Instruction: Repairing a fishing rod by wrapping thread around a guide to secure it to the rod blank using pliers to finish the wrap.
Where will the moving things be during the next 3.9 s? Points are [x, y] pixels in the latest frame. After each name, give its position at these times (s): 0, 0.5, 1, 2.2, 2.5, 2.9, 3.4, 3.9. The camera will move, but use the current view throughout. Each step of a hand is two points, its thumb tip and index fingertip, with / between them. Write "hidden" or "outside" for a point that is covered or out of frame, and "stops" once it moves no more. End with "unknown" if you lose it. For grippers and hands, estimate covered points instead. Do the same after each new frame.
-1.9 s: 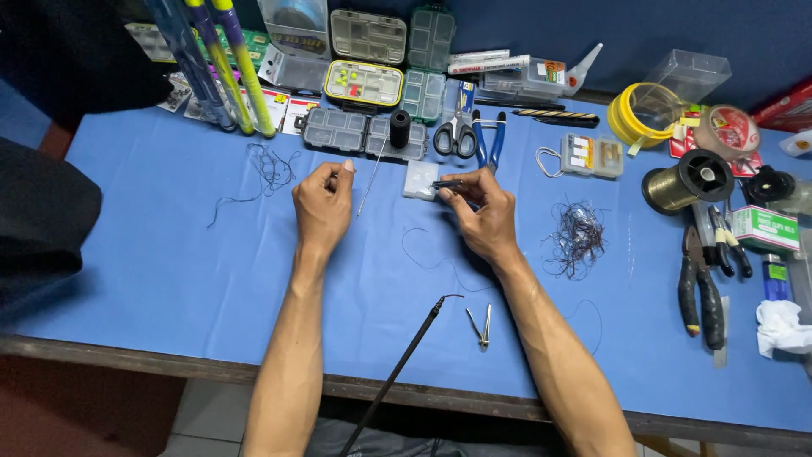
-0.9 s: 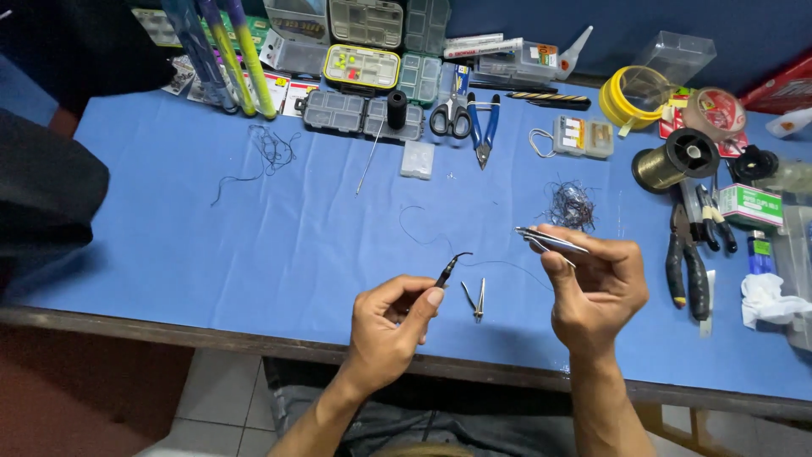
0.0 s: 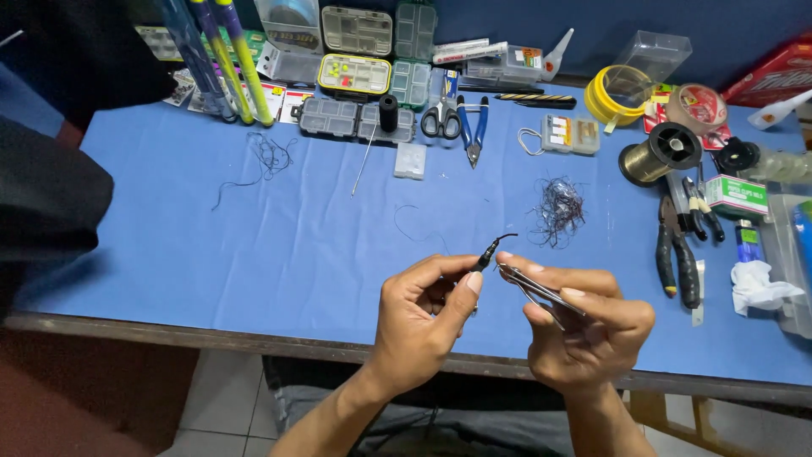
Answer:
right hand: [532, 315]/[572, 296] [526, 308]/[562, 289] [530, 312]/[567, 293] [519, 309]/[561, 292] stops

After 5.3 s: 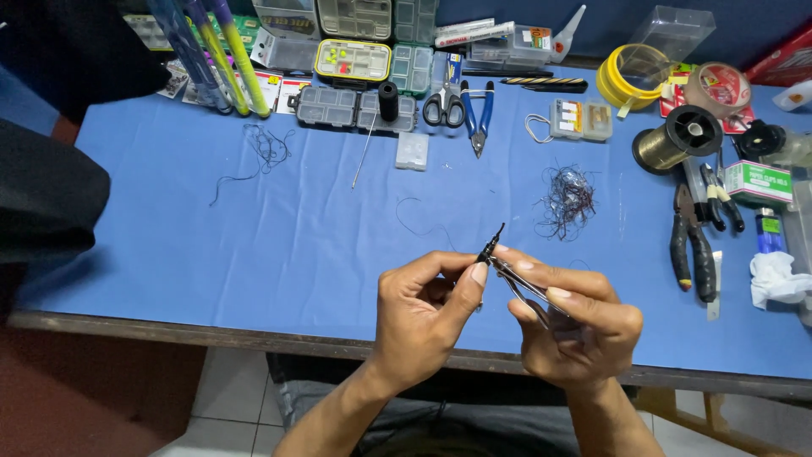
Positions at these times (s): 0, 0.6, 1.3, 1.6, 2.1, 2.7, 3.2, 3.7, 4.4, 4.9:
black fishing rod: [475, 269] [475, 271] [426, 326] [413, 309] [392, 315] [397, 293] [388, 289] [415, 280] [406, 268] [395, 289]
silver nail clipper: [530, 288] [562, 283] [553, 275] [528, 210] [477, 183] [481, 191] stops
short black thread: [422, 225] [422, 225] [422, 225] [422, 225] [422, 225] [459, 273] [542, 256] [577, 234] [658, 193] [687, 248]
left hand: [482, 272]/[486, 272] [480, 269]/[492, 275] [470, 275]/[469, 272] [428, 279]/[453, 253] [417, 263]/[432, 247] [441, 273]/[437, 272] [431, 273]/[426, 276] [431, 275]/[433, 255] [420, 266]/[420, 244] [399, 278]/[404, 258]
right hand: [518, 310]/[555, 295] [558, 313]/[608, 291] [559, 277]/[593, 249] [519, 204]/[523, 208] [446, 222]/[448, 211] [455, 265]/[453, 274] [556, 250]/[551, 253] [593, 224]/[588, 237] [698, 182]/[688, 187] [703, 250]/[699, 257]

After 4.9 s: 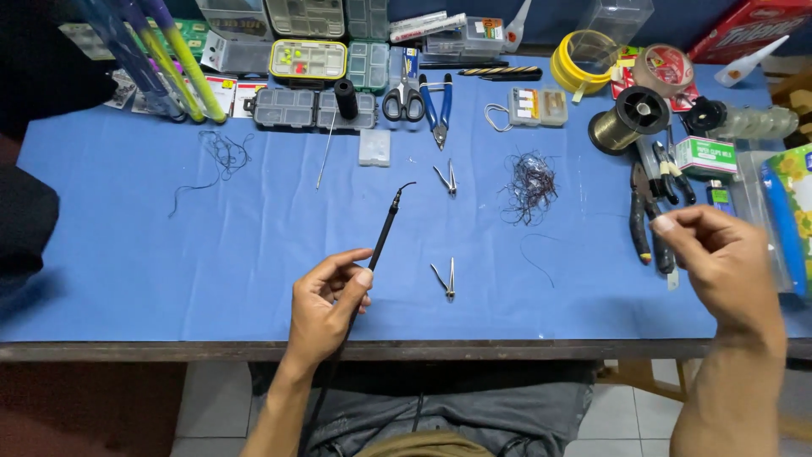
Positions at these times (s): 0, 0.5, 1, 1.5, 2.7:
black fishing rod: [364, 286] [348, 321] stops
short black thread: [641, 222] [515, 131] [407, 176] [327, 210] [327, 210]
long tangled black thread: [225, 156] [225, 156] [225, 156] [225, 156] [234, 238]
left hand: [367, 274]/[372, 254] [337, 276]/[364, 256] [302, 253]/[333, 256] [218, 235]/[231, 229] [222, 240]/[214, 241]
right hand: [657, 223]/[654, 230] [534, 115]/[520, 132] outside/[419, 8] [323, 163]/[318, 131] [449, 275]/[437, 267]

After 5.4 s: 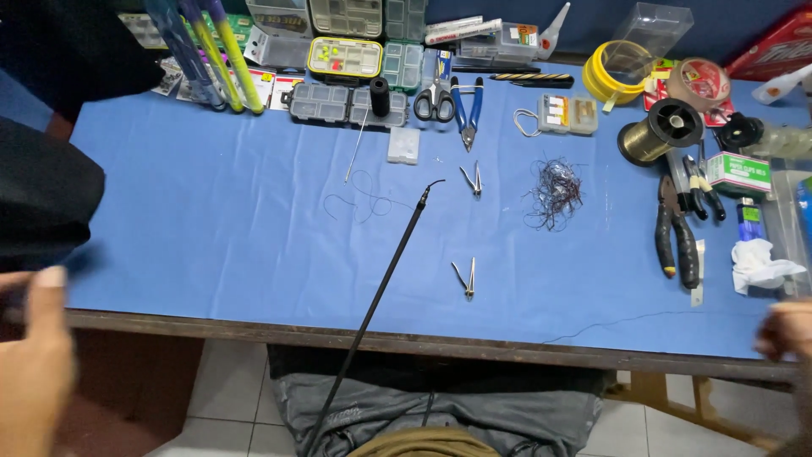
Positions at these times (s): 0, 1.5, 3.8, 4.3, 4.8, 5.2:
long tangled black thread: hidden [501, 305] [233, 214] [223, 163] [351, 214] [470, 251]
left hand: [44, 273]/[45, 286] [493, 308]/[496, 312] [220, 203]/[227, 210] [209, 147]/[211, 153] [339, 207]/[345, 210] [461, 248]/[470, 248]
right hand: [753, 317]/[748, 346] [511, 306]/[513, 300] unknown

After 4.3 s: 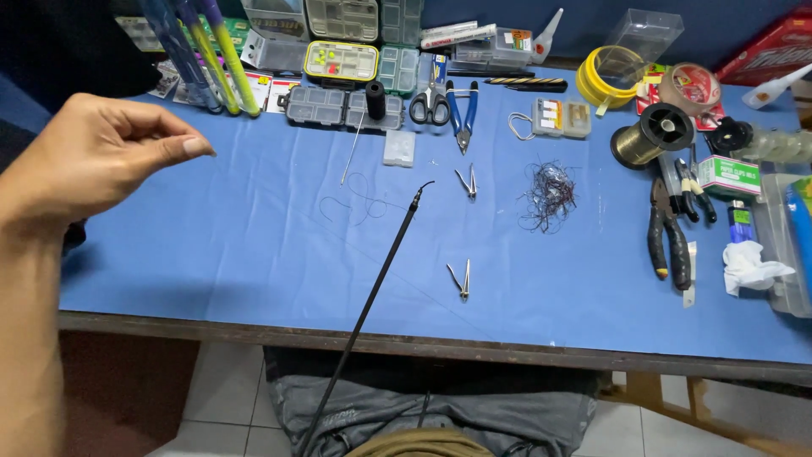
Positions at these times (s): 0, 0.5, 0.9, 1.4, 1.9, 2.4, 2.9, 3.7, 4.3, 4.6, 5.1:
silver nail clipper: [461, 279] [461, 279] [461, 279] [461, 279] [461, 279] [461, 279] [461, 279] [461, 279] [524, 267] [605, 263] [602, 266]
long tangled black thread: [218, 160] [341, 210] [458, 245] [386, 247] [309, 211] [251, 187] [227, 181] stops
thin black thread strand: hidden hidden hidden [496, 277] [527, 290] [578, 327] [552, 318] [465, 388] [440, 374] [448, 373] [464, 334]
left hand: [204, 145]/[206, 151] [332, 203]/[338, 206] [451, 242]/[460, 243] [378, 242]/[382, 250] [305, 207]/[307, 214] [213, 137]/[210, 146] [190, 190]/[167, 120] [454, 379]/[460, 385] [428, 364]/[439, 375] [440, 365]/[446, 376] [458, 335]/[460, 352]

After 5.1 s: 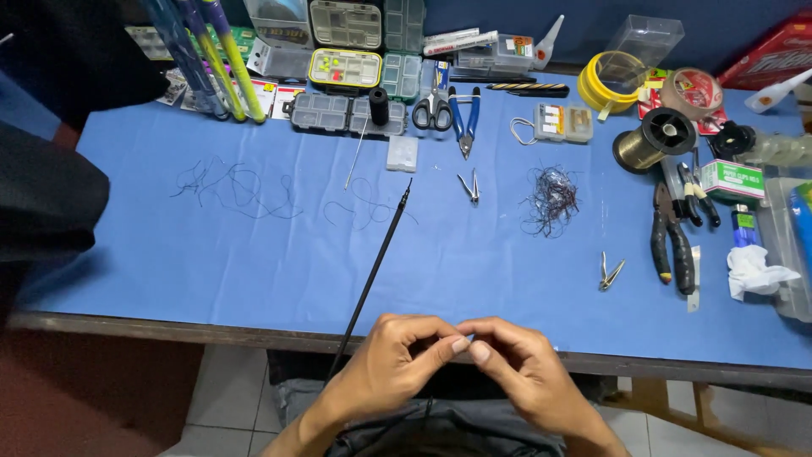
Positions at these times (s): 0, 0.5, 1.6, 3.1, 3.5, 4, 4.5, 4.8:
black fishing rod: [359, 305] [359, 305] [359, 305] [468, 307] [472, 309] [460, 293] [454, 281] [454, 283]
thin black thread strand: [469, 340] [460, 319] [450, 306] [499, 276] [510, 273] [515, 259] [535, 251] [570, 224]
left hand: [464, 341]/[466, 358] [414, 299]/[411, 317] [420, 284]/[413, 294] [473, 316]/[485, 281] [477, 319]/[491, 278] [472, 305]/[474, 268] [465, 290]/[466, 265] [469, 284]/[468, 269]
right hand: [474, 345]/[452, 335] [513, 336]/[505, 340] [485, 319]/[479, 331] [507, 273]/[483, 274] [523, 275]/[489, 265] [531, 256]/[506, 223] [548, 248]/[541, 246] [583, 221]/[580, 225]

